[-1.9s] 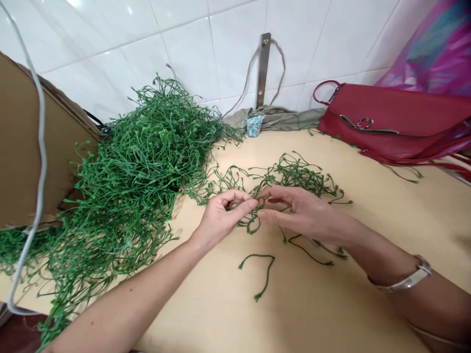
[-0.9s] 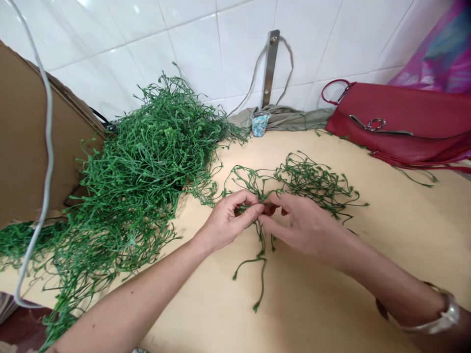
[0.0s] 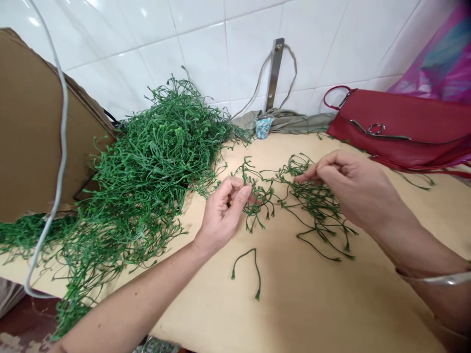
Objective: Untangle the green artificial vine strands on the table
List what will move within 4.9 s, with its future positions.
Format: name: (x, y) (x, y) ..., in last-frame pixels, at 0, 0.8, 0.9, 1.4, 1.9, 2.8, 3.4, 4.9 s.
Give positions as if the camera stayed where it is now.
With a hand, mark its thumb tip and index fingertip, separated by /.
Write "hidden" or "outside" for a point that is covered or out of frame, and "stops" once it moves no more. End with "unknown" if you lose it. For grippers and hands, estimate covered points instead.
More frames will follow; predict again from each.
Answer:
tangled bunch of green vine strands: (254, 198) (262, 199) (263, 198) (260, 196) (261, 199) (266, 200) (291, 174) (281, 189)
left hand: (254, 187)/(247, 196) (273, 198)/(261, 199) (271, 196)/(260, 201) (266, 194)/(254, 200) (269, 202)/(259, 207) (266, 195)/(261, 206) (301, 166)/(287, 179) (288, 184)/(269, 197)
right hand: (308, 173)/(308, 176) (275, 187)/(271, 191) (276, 188)/(270, 192) (271, 192)/(270, 200) (273, 199)/(272, 203) (282, 195)/(278, 201) (297, 169)/(301, 178) (287, 192)/(290, 207)

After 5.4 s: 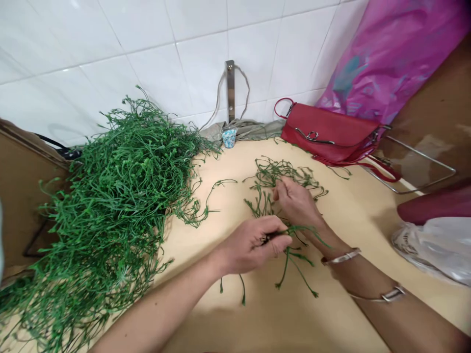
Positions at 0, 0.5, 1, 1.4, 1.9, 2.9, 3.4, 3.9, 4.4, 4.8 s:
tangled bunch of green vine strands: (283, 240) (250, 195) (251, 204) (248, 199) (250, 201) (245, 204) (239, 203) (231, 199) (233, 203) (237, 217)
small loose pile of green vine strands: (286, 178) (286, 178) (286, 178) (286, 178) (286, 178) (286, 178) (288, 184) (251, 209) stops
left hand: (285, 226)/(268, 235) (257, 194)/(246, 207) (255, 195)/(249, 196) (251, 192)/(245, 193) (257, 198)/(251, 199) (250, 192)/(244, 199) (228, 180)/(230, 186) (227, 178)/(226, 185) (237, 184)/(230, 191) (247, 192)/(239, 201)
right hand: (272, 182)/(277, 197) (269, 193)/(261, 187) (260, 201)/(264, 207) (272, 198)/(269, 183) (265, 202)/(259, 202) (335, 171)/(333, 181) (293, 173)/(296, 165) (256, 181)/(250, 179) (242, 202)/(239, 200) (243, 212)/(244, 228)

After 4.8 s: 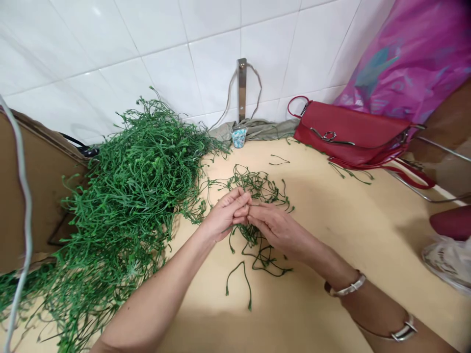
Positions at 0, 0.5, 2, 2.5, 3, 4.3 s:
tangled bunch of green vine strands: (245, 221) (238, 204) (244, 191) (252, 200) (239, 198) (245, 198)
left hand: (256, 194)/(247, 203) (231, 175)/(232, 186) (256, 197)/(240, 174) (256, 200)/(250, 190) (256, 195)/(244, 191) (260, 197)/(240, 169)
right hand: (251, 215)/(252, 232) (280, 187)/(279, 178) (268, 195)/(261, 182) (270, 197)/(265, 195) (300, 181)/(299, 182) (289, 189)/(285, 190)

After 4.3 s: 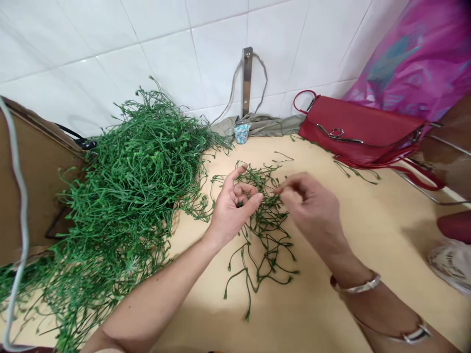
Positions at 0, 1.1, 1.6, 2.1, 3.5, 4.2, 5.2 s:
tangled bunch of green vine strands: (247, 196) (257, 200) (257, 200) (242, 198) (244, 201) (256, 201) (252, 200)
left hand: (263, 195)/(243, 165) (265, 199)/(257, 196) (264, 196)/(261, 205) (257, 189)/(254, 189) (264, 192)/(252, 200) (262, 195)/(264, 190) (253, 184)/(255, 192)
right hand: (293, 187)/(290, 188) (274, 196)/(267, 196) (291, 184)/(286, 186) (291, 184)/(284, 181) (320, 172)/(333, 165) (260, 198)/(265, 201) (272, 191)/(275, 191)

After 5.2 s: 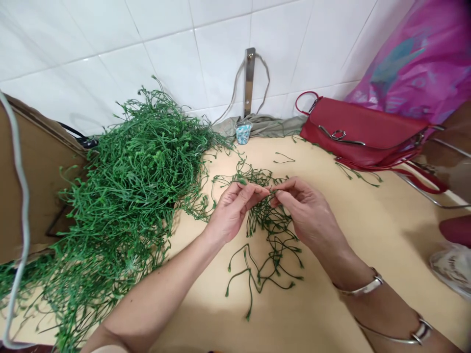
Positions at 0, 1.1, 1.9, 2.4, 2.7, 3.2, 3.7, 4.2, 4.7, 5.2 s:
tangled bunch of green vine strands: (254, 201) (246, 195) (233, 210) (252, 202) (251, 206) (250, 207) (242, 208) (238, 197) (242, 209) (258, 200)
left hand: (255, 185)/(256, 192) (242, 176)/(242, 184) (235, 174)/(238, 188) (269, 195)/(259, 187) (270, 198)/(258, 196) (265, 197)/(258, 200) (264, 195)/(257, 203) (223, 169)/(241, 163) (225, 171)/(245, 165) (261, 193)/(259, 189)
right hand: (274, 192)/(276, 192) (269, 192)/(258, 186) (314, 172)/(321, 176) (268, 190)/(269, 192) (265, 192)/(268, 197) (269, 194)/(268, 195) (315, 172)/(316, 176) (280, 189)/(271, 188) (248, 206)/(247, 202) (268, 193)/(267, 192)

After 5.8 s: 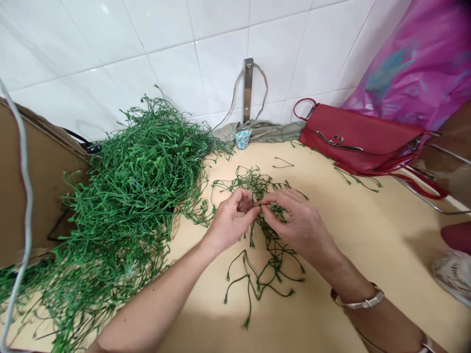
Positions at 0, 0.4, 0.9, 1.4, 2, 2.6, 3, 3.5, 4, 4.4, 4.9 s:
tangled bunch of green vine strands: (255, 208) (248, 208) (254, 203) (255, 206) (255, 202) (250, 198) (255, 201) (243, 197) (242, 204) (253, 209) (252, 212)
left hand: (259, 209)/(254, 205) (260, 204)/(248, 200) (258, 196)/(249, 202) (260, 199)/(250, 201) (257, 193)/(245, 201) (253, 191)/(242, 198) (260, 196)/(248, 204) (240, 183)/(232, 192) (245, 185)/(245, 190) (264, 208)/(257, 214) (277, 218)/(268, 222)
right hand: (265, 206)/(261, 210) (320, 180)/(314, 178) (269, 203)/(264, 203) (261, 204)/(261, 207) (273, 205)/(273, 205) (263, 204)/(258, 199) (269, 206)/(264, 205) (294, 190)/(297, 189) (268, 199)/(268, 197) (269, 204)/(262, 205) (301, 186)/(296, 186)

